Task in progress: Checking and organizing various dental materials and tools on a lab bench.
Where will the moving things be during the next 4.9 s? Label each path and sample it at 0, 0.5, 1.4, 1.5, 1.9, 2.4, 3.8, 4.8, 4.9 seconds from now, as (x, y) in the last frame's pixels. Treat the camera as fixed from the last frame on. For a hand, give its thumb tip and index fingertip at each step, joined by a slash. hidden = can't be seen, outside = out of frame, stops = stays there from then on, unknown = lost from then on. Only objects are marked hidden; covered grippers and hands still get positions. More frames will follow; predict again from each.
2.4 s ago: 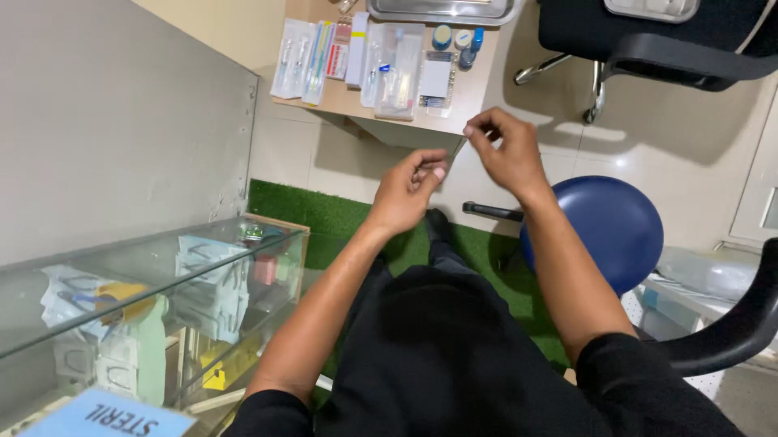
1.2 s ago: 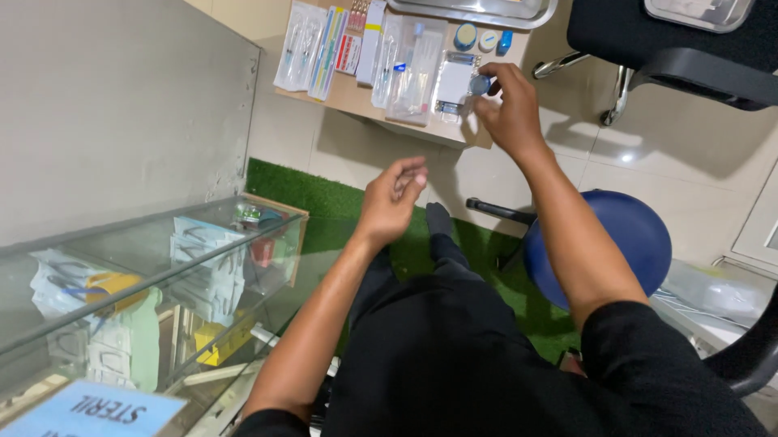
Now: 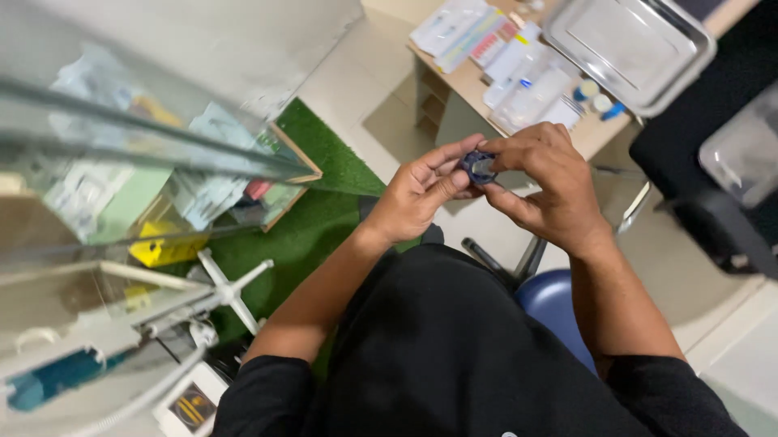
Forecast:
small dark blue glass cup: (478, 168) (229, 269) outside outside outside outside hidden hidden hidden
left hand: (463, 177)/(478, 139) (264, 275)/(229, 233) outside outside outside outside (490, 327)/(519, 320) (628, 158)/(630, 146) (626, 158)/(629, 147)
right hand: (485, 188)/(496, 166) (261, 273)/(232, 249) outside outside outside outside (531, 257)/(532, 237) (671, 152)/(687, 133) (672, 150)/(690, 129)

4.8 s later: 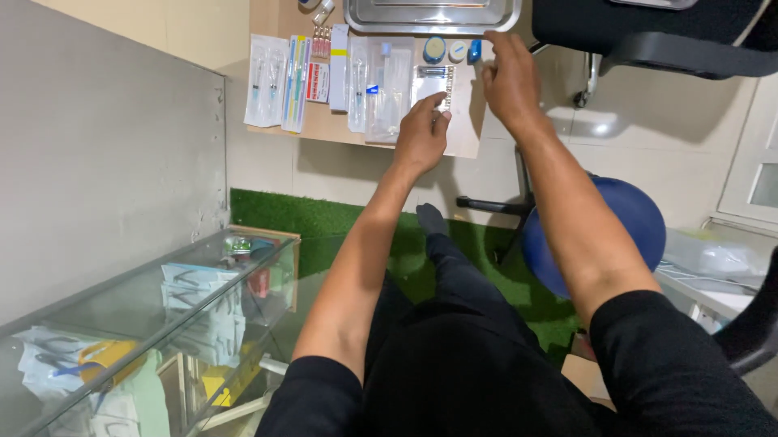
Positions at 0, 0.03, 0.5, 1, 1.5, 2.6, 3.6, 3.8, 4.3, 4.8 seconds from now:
bright blue plastic container: (474, 51) (474, 51) (483, 52) (429, 100) (411, 100) (422, 152) (408, 267) (396, 268) (369, 275) (374, 294)
small white round jar: (457, 51) (457, 51) (457, 51) (457, 51) (470, 40) (477, 162) (473, 290) (461, 285) (434, 321) (442, 314)
left hand: (446, 113)/(442, 93) (445, 113)/(441, 94) (439, 110)/(433, 87) (437, 108)/(433, 85) (421, 108)/(410, 93) (444, 179)/(429, 107) (424, 311)/(380, 191) (407, 309)/(364, 196) (369, 313)/(376, 221) (384, 325)/(345, 240)
right hand: (487, 67)/(486, 37) (487, 64)/(485, 30) (479, 66)/(481, 43) (462, 73)/(466, 51) (472, 55)/(464, 35) (482, 169)/(480, 138) (464, 301)/(489, 245) (456, 291)/(491, 241) (422, 310)/(415, 305) (410, 302)/(418, 298)

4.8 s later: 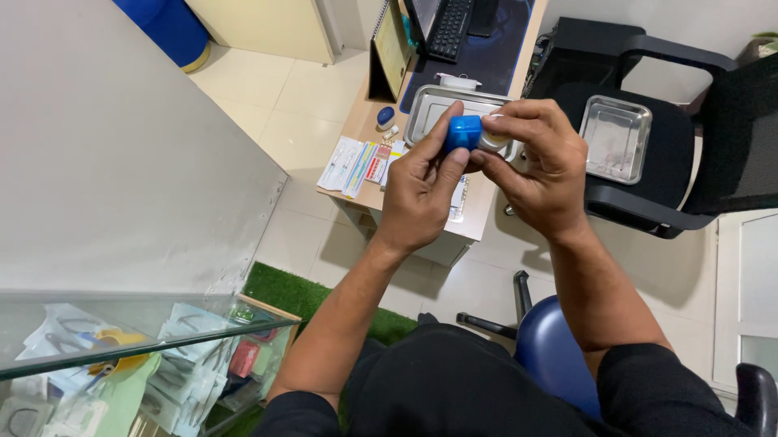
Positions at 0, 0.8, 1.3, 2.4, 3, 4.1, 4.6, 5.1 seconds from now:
bright blue plastic container: (463, 132) (469, 136) (431, 165) outside outside outside outside outside
small white round jar: (495, 135) (502, 132) (451, 183) outside outside outside outside outside
left hand: (462, 152)/(458, 104) (483, 165)/(460, 111) (422, 214)/(393, 158) outside outside outside outside outside
right hand: (473, 156)/(487, 121) (493, 158)/(502, 122) (450, 214)/(469, 171) outside outside outside outside outside

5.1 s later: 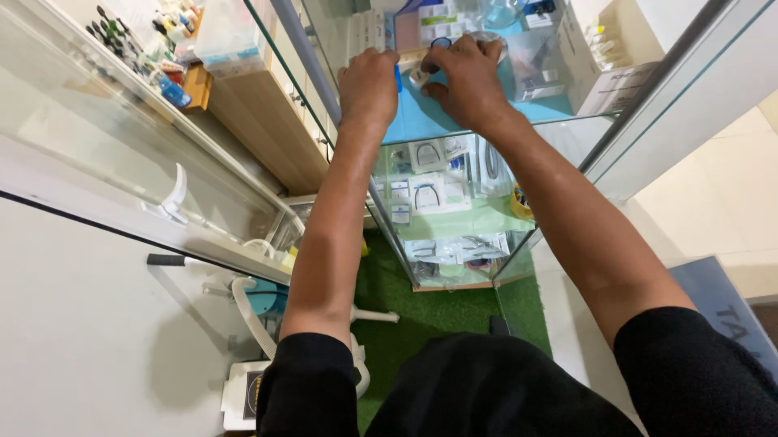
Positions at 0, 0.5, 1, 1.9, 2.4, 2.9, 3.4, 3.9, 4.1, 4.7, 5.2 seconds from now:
bright blue plastic container: (397, 78) hidden hidden hidden (442, 65) (442, 65) hidden hidden hidden hidden hidden
left hand: (387, 71)/(395, 63) (388, 66)/(398, 58) (378, 70)/(390, 64) (386, 80)/(392, 42) (522, 202)/(544, 171) (658, 358)/(720, 355) outside outside outside outside outside
right hand: (427, 91)/(428, 72) (423, 89)/(424, 72) (413, 89)/(412, 75) (421, 81)/(422, 67) (565, 176)/(568, 169) (711, 391)/(727, 392) outside outside outside outside outside

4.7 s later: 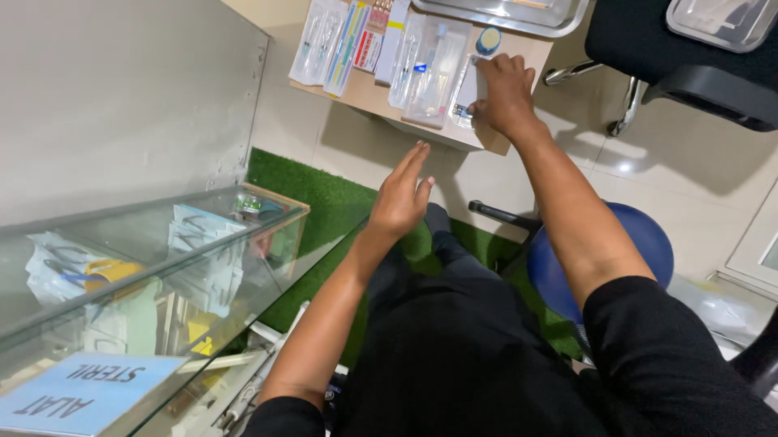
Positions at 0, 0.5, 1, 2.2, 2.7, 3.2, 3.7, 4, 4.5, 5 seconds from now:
small white paper pad: (470, 85) (500, 82) (516, 97) stops
glass ampoule with red print: (373, 15) (373, 15) (373, 15) (373, 15) (373, 15) (373, 15) outside outside outside outside
glass ampoule with red print: (378, 16) (378, 16) (378, 16) (378, 16) (378, 16) (378, 16) (378, 16) (378, 16) (380, 8) outside
left hand: (429, 180)/(425, 144) (432, 157)/(429, 125) (450, 134)/(451, 98) (431, 133)/(441, 105) (366, 61)/(369, 40) (366, 1)/outside outside outside outside outside
right hand: (473, 108)/(477, 62) (511, 65)/(507, 55) (523, 76)/(527, 70) (445, 77)/(452, 52) (395, 51)/(381, 24) (383, 46)/(381, 19) (382, 41)/(382, 16) (384, 38)/(384, 11) outside outside

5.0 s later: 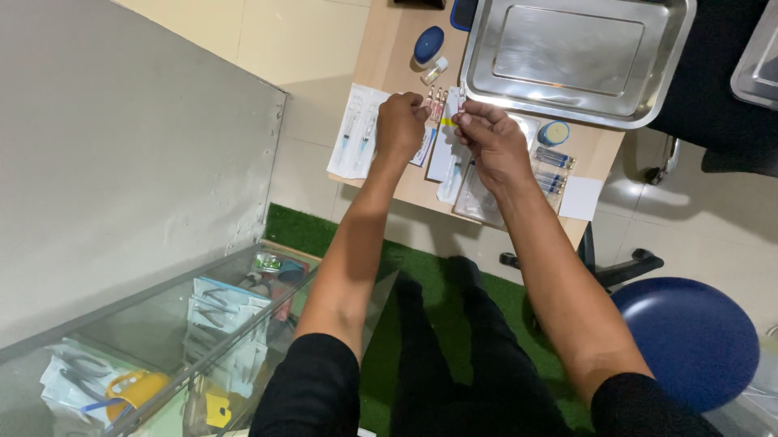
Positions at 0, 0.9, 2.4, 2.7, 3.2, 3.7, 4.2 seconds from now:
glass ampoule with red print: (461, 109) (472, 101) (510, 91) (511, 96) (510, 103) (514, 109) (532, 127)
glass ampoule with red print: (428, 101) (463, 101) (500, 91) (501, 96) (500, 103) (504, 109) (515, 121)
pair of glass ampoules with red print: (439, 104) (439, 104) (439, 104) (439, 104) (442, 100) (437, 97) (493, 125)
left hand: (426, 109)/(420, 101) (463, 99)/(466, 97) (433, 91)/(433, 81) (444, 109)/(439, 96) (445, 108)/(436, 103) (441, 99)/(439, 95) (511, 153)/(506, 132)
right hand: (464, 118)/(465, 107) (475, 107)/(470, 99) (503, 105)/(503, 95) (506, 111)/(506, 101) (508, 119)/(509, 109) (513, 128)/(513, 116) (533, 152)/(539, 138)

